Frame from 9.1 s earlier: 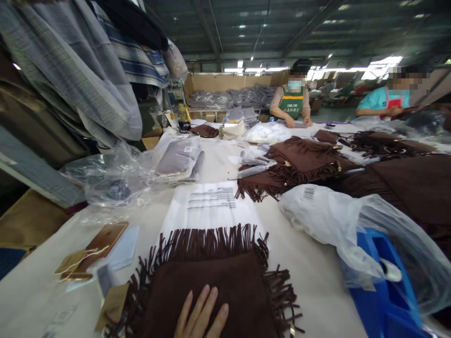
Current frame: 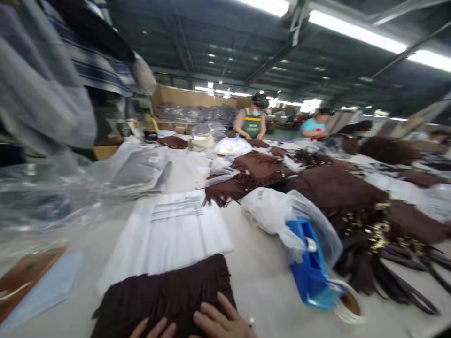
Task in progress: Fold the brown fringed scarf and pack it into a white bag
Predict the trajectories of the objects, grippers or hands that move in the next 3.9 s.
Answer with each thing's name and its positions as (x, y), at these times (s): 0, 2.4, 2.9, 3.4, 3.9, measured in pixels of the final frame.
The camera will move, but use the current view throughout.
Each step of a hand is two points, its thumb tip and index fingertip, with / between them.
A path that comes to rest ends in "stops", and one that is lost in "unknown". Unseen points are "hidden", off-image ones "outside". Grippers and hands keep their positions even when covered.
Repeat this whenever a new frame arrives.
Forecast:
small clear plastic pouch: hidden (175, 307) (178, 301) (178, 285) (170, 299)

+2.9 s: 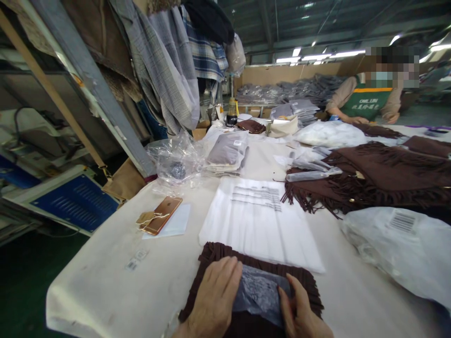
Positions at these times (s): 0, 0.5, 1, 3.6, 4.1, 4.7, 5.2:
small clear plastic pouch: (257, 292) (255, 279) (242, 288) hidden (257, 271) stops
white translucent printed bag: (257, 223) (257, 223) (257, 223) (255, 209) (257, 215) (257, 218) (260, 218)
left hand: (232, 284)/(243, 267) (245, 309)/(257, 276) outside (240, 241)/(248, 225) (219, 215)/(224, 219) (207, 209)/(211, 210) (213, 209)/(209, 207)
right hand: (283, 295)/(284, 277) (265, 306)/(258, 283) (255, 304)/(254, 276) (270, 239)/(263, 233) (299, 240)/(282, 234) (313, 239)/(310, 238) (314, 237)/(315, 236)

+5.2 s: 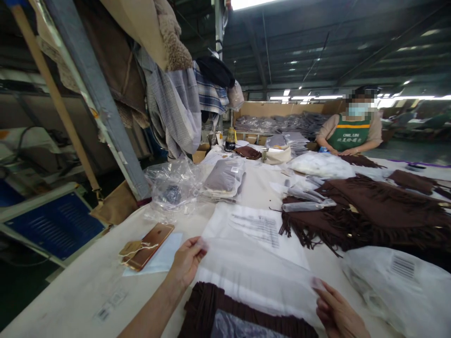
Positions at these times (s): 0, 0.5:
left hand: (206, 242)/(202, 240) (209, 264)/(206, 269)
right hand: (313, 282)/(314, 279) (317, 304)/(317, 306)

